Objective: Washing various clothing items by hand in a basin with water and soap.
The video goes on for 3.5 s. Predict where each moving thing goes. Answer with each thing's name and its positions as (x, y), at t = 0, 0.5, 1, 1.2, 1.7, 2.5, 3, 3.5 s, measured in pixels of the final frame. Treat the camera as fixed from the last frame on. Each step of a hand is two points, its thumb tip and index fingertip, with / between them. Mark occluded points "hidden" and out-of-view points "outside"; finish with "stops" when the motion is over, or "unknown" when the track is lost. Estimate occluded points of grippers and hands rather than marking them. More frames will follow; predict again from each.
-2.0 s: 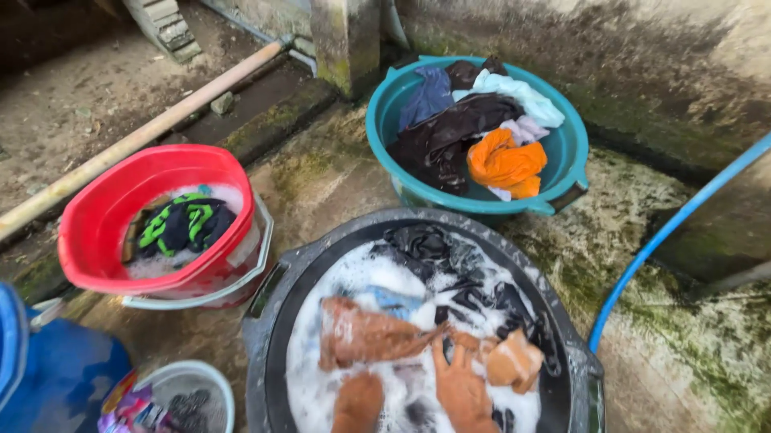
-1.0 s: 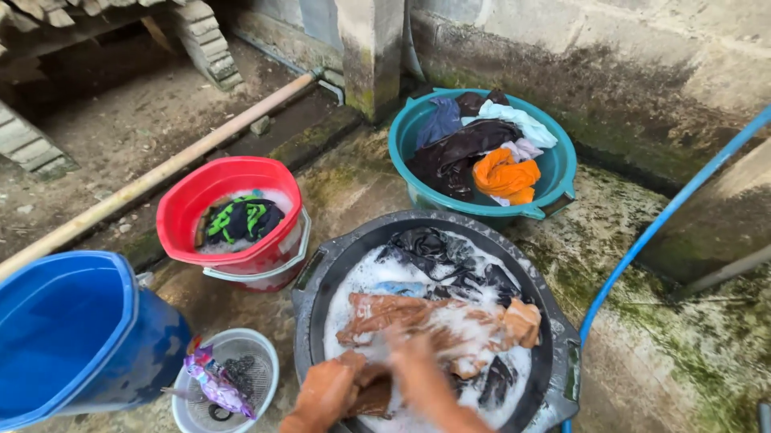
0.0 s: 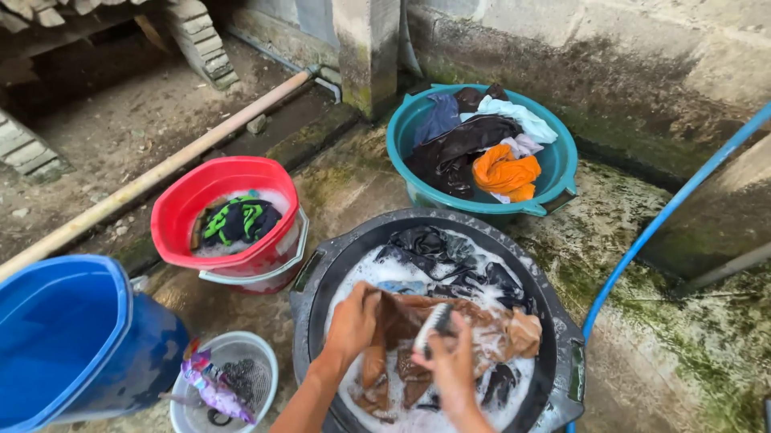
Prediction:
brown garment: (422, 337) (420, 333) (409, 331) (401, 328) (397, 333) (440, 313) (476, 299) (438, 379)
scrub brush: (434, 330) (471, 310) (428, 311) (413, 315) (441, 332) hidden hidden hidden
left hand: (376, 296)/(376, 290) (347, 306)/(340, 312) (350, 291)/(354, 300) (331, 289)/(347, 300) (314, 282)/(334, 290) (401, 295)/(393, 232) (431, 336)/(430, 292) (438, 332)/(445, 312)
right hand: (427, 336)/(447, 317) (461, 322)/(482, 297) (430, 331)/(441, 295) (425, 341)/(399, 305) (448, 359)/(425, 319) (449, 272)/(445, 267) (538, 210)/(524, 202) (439, 376)/(438, 280)

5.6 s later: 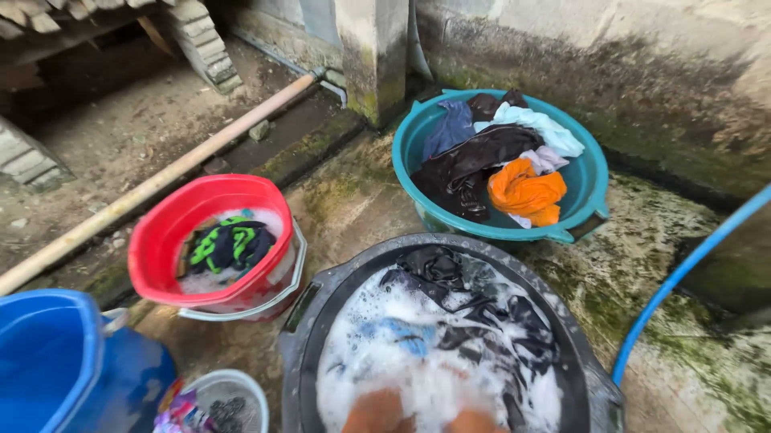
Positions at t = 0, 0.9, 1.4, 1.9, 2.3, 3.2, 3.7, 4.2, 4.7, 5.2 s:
brown garment: hidden (429, 417) (452, 388) (455, 402) (469, 394) (420, 412) (440, 396) (448, 375) (456, 403) (438, 420)
left hand: (402, 427)/(395, 419) (431, 413)/(447, 395) (447, 370)/(459, 364) unknown

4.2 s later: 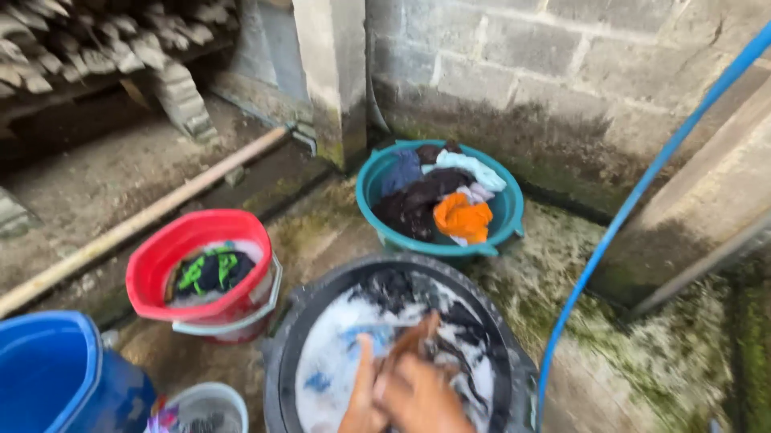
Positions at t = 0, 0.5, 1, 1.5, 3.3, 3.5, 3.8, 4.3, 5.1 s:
brown garment: (407, 355) (413, 373) (396, 373) (408, 345) (415, 345) (413, 325) (432, 214) (417, 219) (417, 219)
left hand: (373, 348)/(409, 362) (383, 335)/(399, 333) (348, 383)/(365, 376) (374, 317)/(397, 303) unknown
right hand: (390, 380)/(398, 367) (419, 322)/(429, 337) (408, 352)/(379, 329) (446, 368)/(445, 341) (400, 339)/(414, 327) (406, 315)/(423, 301) (443, 176)/(466, 174) (424, 283)/(417, 275) (400, 370)/(391, 354)

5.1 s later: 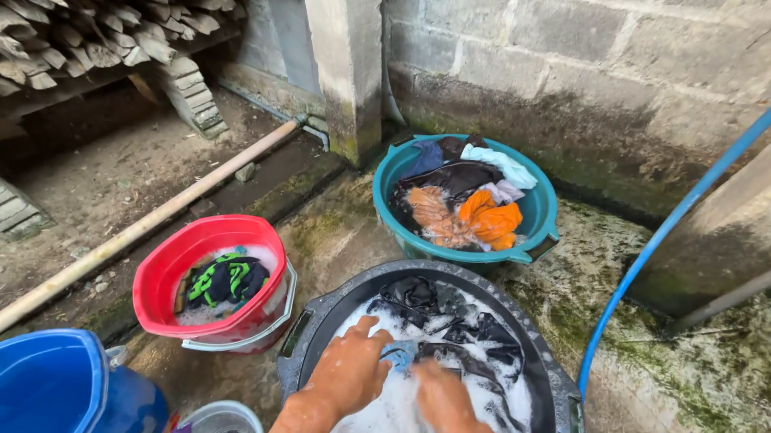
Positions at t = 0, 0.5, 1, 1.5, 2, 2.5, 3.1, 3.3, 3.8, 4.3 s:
blue garment with black print: (399, 355) (383, 426) (429, 399) (438, 396) (450, 392) (458, 406) (436, 401) (443, 420) (409, 418) (428, 412)
left hand: (385, 371)/(390, 344) (373, 374)/(373, 351) (371, 383)/(367, 359) (364, 385)/(364, 366) (414, 392)/(397, 388) (407, 346)/(427, 353) (397, 324)/(407, 332) (410, 327)/(425, 323) (410, 359)/(409, 357) (348, 384)/(355, 374)
right hand: (424, 387)/(414, 368) outside/(401, 422) (419, 382)/(414, 357) unknown

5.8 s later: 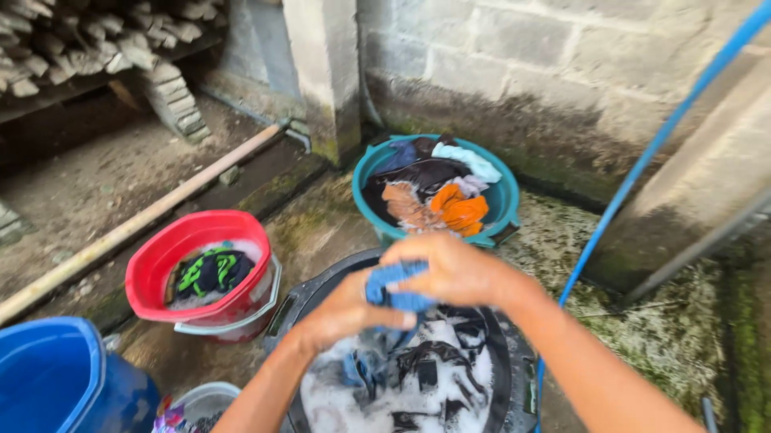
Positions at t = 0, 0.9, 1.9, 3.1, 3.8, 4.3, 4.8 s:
blue garment with black print: (392, 301) (390, 241) (451, 230) (417, 365) (406, 373) (402, 375) (414, 354)
scrub brush: hidden hidden (467, 370) (363, 363) (449, 317) (416, 332) (357, 370)
left hand: (411, 322)/(413, 278) (334, 149)/(372, 148) (444, 160)/(444, 151) (342, 385)/(333, 382) (345, 392)/(332, 392) (341, 390)/(322, 390) (341, 379)/(322, 379)
right hand: (398, 292)/(386, 273) (435, 347)/(441, 320) (482, 350)/(468, 355) (368, 370)/(361, 355) (424, 333)/(424, 321) (403, 330)/(403, 328) (378, 363)/(364, 342)

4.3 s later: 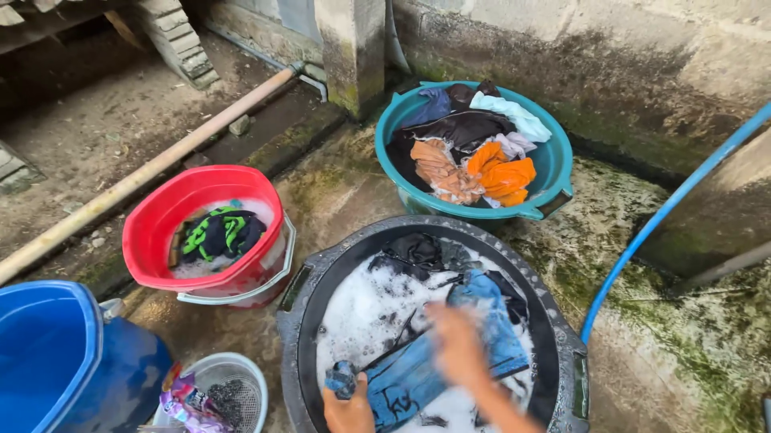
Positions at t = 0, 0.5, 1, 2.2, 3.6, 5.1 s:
blue garment with black print: (428, 361) (443, 340) (445, 334) (446, 334) (441, 343) (423, 344)
scrub brush: (448, 321) (379, 365) (393, 351) (407, 367) (415, 381) (374, 403)
left hand: (361, 376)/(340, 375) (361, 367)/(339, 366) (351, 361)/(338, 359) (343, 340)/(334, 337) (338, 346)/(330, 344) (327, 381)/(314, 372)
right hand: (433, 319)/(432, 315) (404, 357)/(387, 333) (398, 343)/(397, 331) (427, 359)/(423, 335) (409, 390)/(420, 367) (394, 393)/(376, 381)

